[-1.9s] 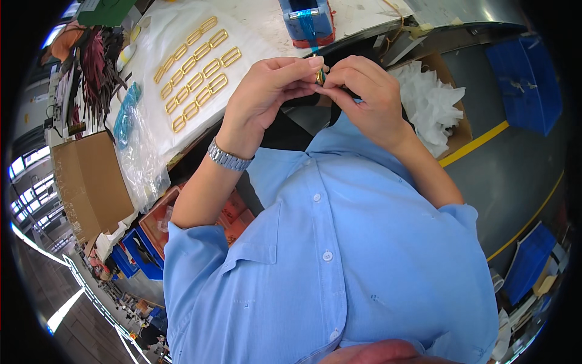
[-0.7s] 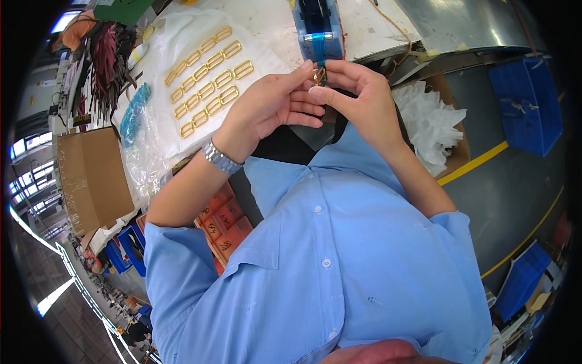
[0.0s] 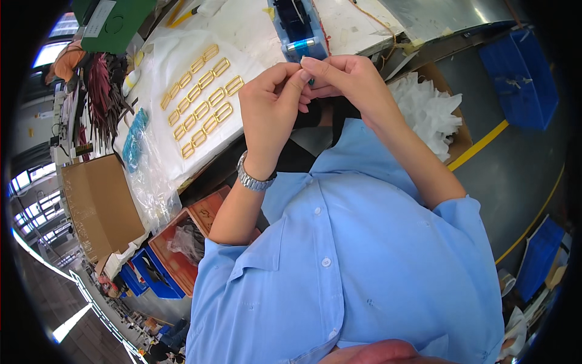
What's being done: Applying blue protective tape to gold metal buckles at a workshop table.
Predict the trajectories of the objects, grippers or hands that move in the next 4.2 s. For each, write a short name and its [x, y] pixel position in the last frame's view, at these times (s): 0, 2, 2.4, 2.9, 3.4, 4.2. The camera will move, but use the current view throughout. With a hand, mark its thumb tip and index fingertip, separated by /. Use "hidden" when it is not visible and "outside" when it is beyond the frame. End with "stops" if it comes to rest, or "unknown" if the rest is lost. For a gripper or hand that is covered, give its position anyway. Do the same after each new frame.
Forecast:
left hand: [305, 72]/[309, 76] [282, 60]/[294, 75] [294, 66]/[297, 81] [298, 65]/[303, 75] [303, 63]/[298, 74] [311, 90]/[301, 74]
right hand: [309, 63]/[302, 73] [294, 89]/[300, 75] [298, 94]/[303, 70] [303, 90]/[308, 63] [298, 90]/[303, 66] [302, 72]/[303, 65]

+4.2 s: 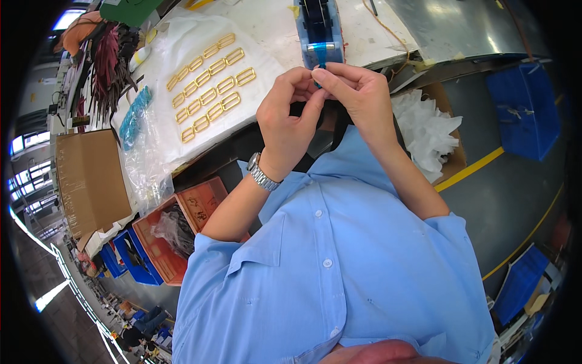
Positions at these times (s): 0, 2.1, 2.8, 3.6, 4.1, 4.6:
gold metal buckle: [318, 80] [321, 102] [310, 119] [301, 130] [277, 71] [276, 70]
left hand: [325, 92]/[317, 75] [316, 105]/[327, 96] [304, 116]/[317, 117] [302, 139]/[295, 116] [278, 75]/[272, 59] [241, 89]/[239, 82]
right hand: [319, 73]/[319, 68] [330, 118]/[323, 88] [323, 113]/[322, 113] [310, 118]/[306, 128] [326, 118]/[316, 120] [376, 70]/[364, 71]

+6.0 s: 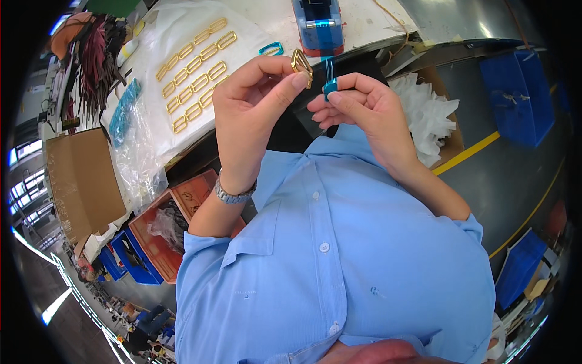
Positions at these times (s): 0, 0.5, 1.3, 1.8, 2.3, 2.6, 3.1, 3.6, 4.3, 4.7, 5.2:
gold metal buckle: [302, 68] [321, 96] [318, 94] [320, 91] [319, 88] [313, 84] [320, 74] [323, 67] [322, 65] [326, 63] [321, 49]
left hand: [300, 79]/[297, 71] [320, 114]/[317, 105] [316, 108]/[312, 102] [320, 103]/[317, 97] [313, 96]/[314, 93] [305, 91]/[308, 88] [310, 70]/[312, 83] [299, 66]/[315, 74] [326, 80]/[324, 71] [322, 70]/[322, 62] [320, 53]/[323, 54]
right hand: [335, 90]/[328, 91] [332, 113]/[315, 105] [327, 121]/[319, 86] [326, 114]/[322, 80] [322, 108]/[321, 74] [318, 108]/[329, 70] [313, 92]/[310, 62] [315, 81]/[311, 67] [331, 58]/[315, 66] [330, 41]/[314, 57] [337, 46]/[317, 52]

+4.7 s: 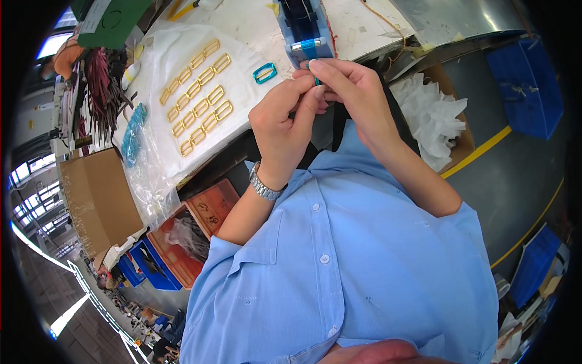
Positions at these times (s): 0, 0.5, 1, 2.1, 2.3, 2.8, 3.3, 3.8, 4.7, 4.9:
gold metal buckle: [317, 83] [311, 68] [313, 65] [313, 108] [312, 112] [314, 122] [310, 123] [303, 113] [266, 69] [264, 72]
left hand: [315, 89]/[315, 80] [311, 72]/[315, 72] [309, 64]/[316, 70] [300, 107]/[313, 111] [297, 110]/[311, 113] [304, 122]/[314, 126] [298, 119]/[305, 122] [299, 117]/[295, 108] [267, 77]/[261, 63] [249, 72]/[243, 59]
right hand: [319, 60]/[306, 77] [328, 63]/[309, 70] [316, 78]/[304, 74] [319, 117]/[307, 89] [321, 99]/[307, 99] [314, 116]/[314, 111] [316, 120]/[313, 124] [311, 107]/[310, 117] [328, 102]/[317, 105] [353, 55]/[342, 51]

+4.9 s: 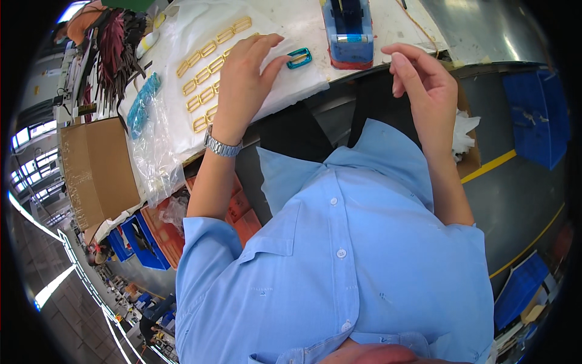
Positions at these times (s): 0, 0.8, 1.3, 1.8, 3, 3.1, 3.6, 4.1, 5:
gold metal buckle: [253, 38] [248, 27] [318, 90] [335, 108] [341, 118] [340, 118] [335, 115] [333, 105] [330, 107]
strip of blue tape: hidden [359, 26] [354, 84] [354, 84] [356, 39] [349, 48] [358, 66] [358, 76] [357, 101]
left hand: [284, 55]/[279, 41] [251, 37]/[248, 32] [310, 90]/[313, 86] [322, 110]/[326, 100] [339, 118]/[344, 114] [339, 117]/[344, 114] [334, 116]/[338, 111] [327, 115]/[327, 108] [323, 107]/[327, 101]
right hand: [398, 59]/[386, 53] [366, 30]/[363, 27] [357, 118]/[346, 117] [377, 81]/[377, 69] [369, 33]/[369, 35] [375, 48]/[371, 48] [379, 72]/[367, 67] [380, 78]/[362, 78] [364, 103]/[346, 106]

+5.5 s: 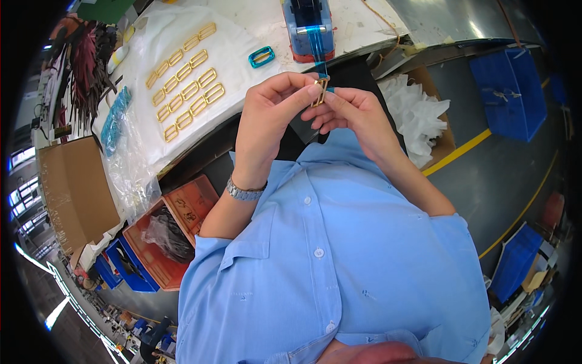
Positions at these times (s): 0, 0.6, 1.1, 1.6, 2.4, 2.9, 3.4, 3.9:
gold metal buckle: [319, 92] [319, 94] [302, 109] [316, 114] stops
strip of blue tape: [325, 82] [314, 69] [384, 93] [420, 108] [425, 112] [426, 114] [427, 109] [419, 119]
left hand: [314, 87]/[317, 84] [317, 90]/[317, 93] [299, 111]/[301, 109] [313, 111]/[316, 108] [312, 110]/[315, 109] [312, 109]/[316, 108] [311, 110]/[316, 108] [308, 114]/[312, 112]
right hand: [328, 91]/[310, 99] [309, 50]/[298, 53] [384, 89]/[377, 89] [422, 111]/[422, 103] [422, 108]/[424, 108] [423, 106]/[430, 99] [427, 102]/[429, 113] [418, 115]/[423, 110]

